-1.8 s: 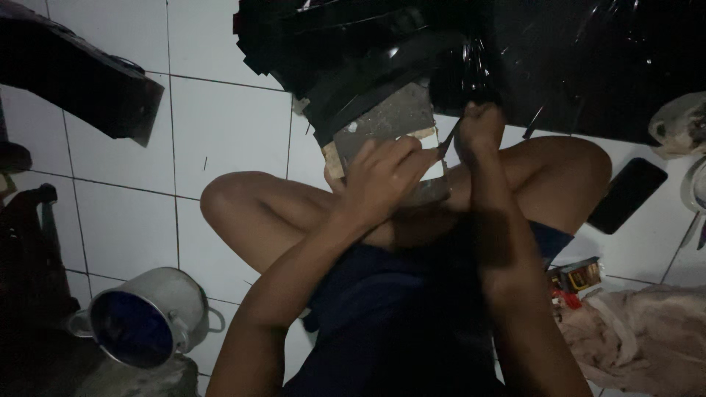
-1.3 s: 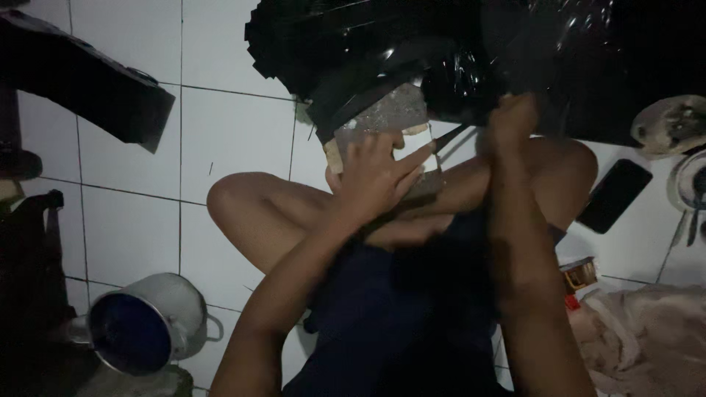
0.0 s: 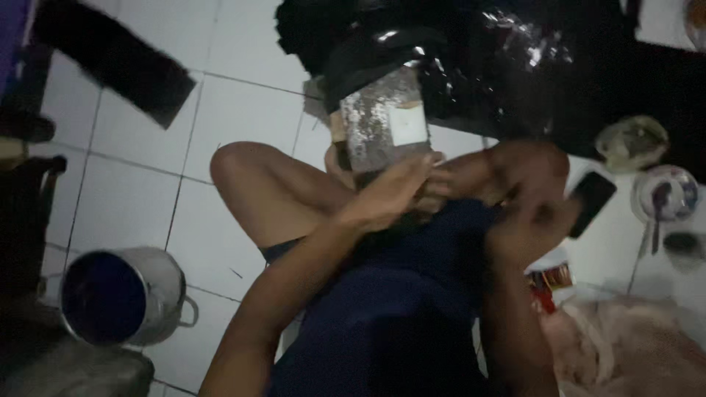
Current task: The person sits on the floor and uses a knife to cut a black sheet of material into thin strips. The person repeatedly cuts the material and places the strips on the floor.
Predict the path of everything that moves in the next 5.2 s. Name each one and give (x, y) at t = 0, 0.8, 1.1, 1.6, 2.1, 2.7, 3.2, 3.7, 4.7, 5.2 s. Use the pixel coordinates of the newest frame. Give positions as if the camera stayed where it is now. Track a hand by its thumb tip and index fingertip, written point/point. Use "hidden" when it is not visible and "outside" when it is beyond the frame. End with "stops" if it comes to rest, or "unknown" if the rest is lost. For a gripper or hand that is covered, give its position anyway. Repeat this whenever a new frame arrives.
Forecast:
thin black plastic strip: hidden (322, 135) (327, 142) (329, 141) (334, 140) (339, 148) (421, 138) (425, 140) (429, 147) (430, 144)
left hand: (425, 162)/(441, 161) (387, 154)/(396, 134) (397, 152)/(402, 135) (396, 152)/(404, 142) (402, 151)/(411, 139) (401, 146)/(413, 137) (401, 144)/(414, 134) (402, 143)/(416, 131) (411, 141)/(418, 131) (415, 140)/(420, 131)
right hand: (516, 188)/(503, 181) (412, 145)/(410, 132) (411, 140)/(409, 128) (424, 152)/(412, 135) (435, 143)/(427, 128) (439, 123)/(439, 135) (444, 118)/(441, 132) (449, 115)/(446, 131) (446, 119)/(449, 130) (454, 121)/(456, 131)

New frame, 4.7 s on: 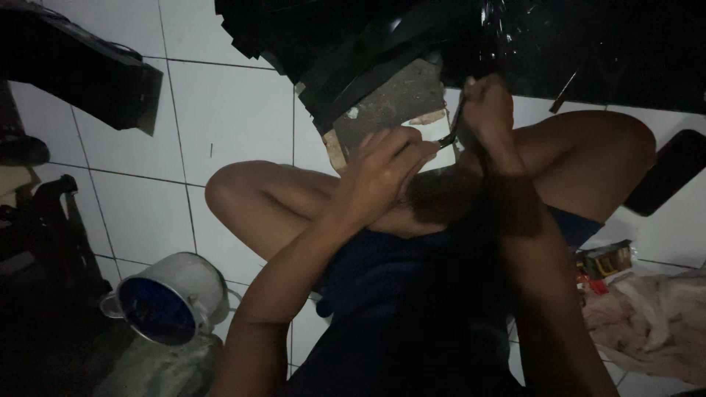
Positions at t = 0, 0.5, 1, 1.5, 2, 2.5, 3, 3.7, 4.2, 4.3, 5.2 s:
thin black plastic strip: (450, 137) (451, 133) (464, 121) hidden hidden hidden hidden hidden hidden hidden hidden
thin black plastic strip: hidden hidden hidden hidden hidden hidden (357, 131) (333, 179) (426, 155) (430, 154) (448, 142)
left hand: (426, 159)/(434, 147) (431, 159)/(436, 147) (429, 165)/(445, 147) (423, 161)/(432, 145) (423, 159)/(430, 144) (428, 159)/(435, 145) (413, 167)/(417, 147) (405, 168)/(411, 142) (420, 167)/(422, 151) (420, 168)/(423, 155) (437, 163)/(442, 149)
right hand: (470, 82)/(474, 93) (480, 82)/(484, 93) (502, 82)/(506, 90) outside/(697, 8) (513, 49)/(517, 43) (443, 20)/outside (425, 142)/(412, 126) (435, 153)/(436, 138) (454, 152)/(432, 144) (461, 153)/(434, 144) (466, 125)/(463, 131)

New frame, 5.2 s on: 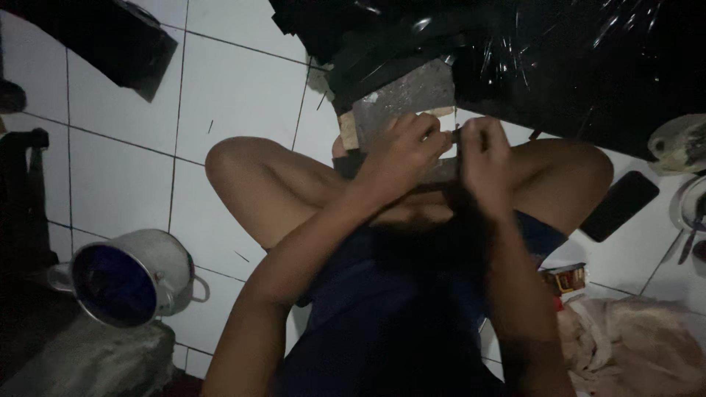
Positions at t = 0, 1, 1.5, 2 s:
right hand: (470, 123)/(465, 130) (477, 105)/(469, 119) (474, 107)/(471, 120) (470, 106)/(471, 115)

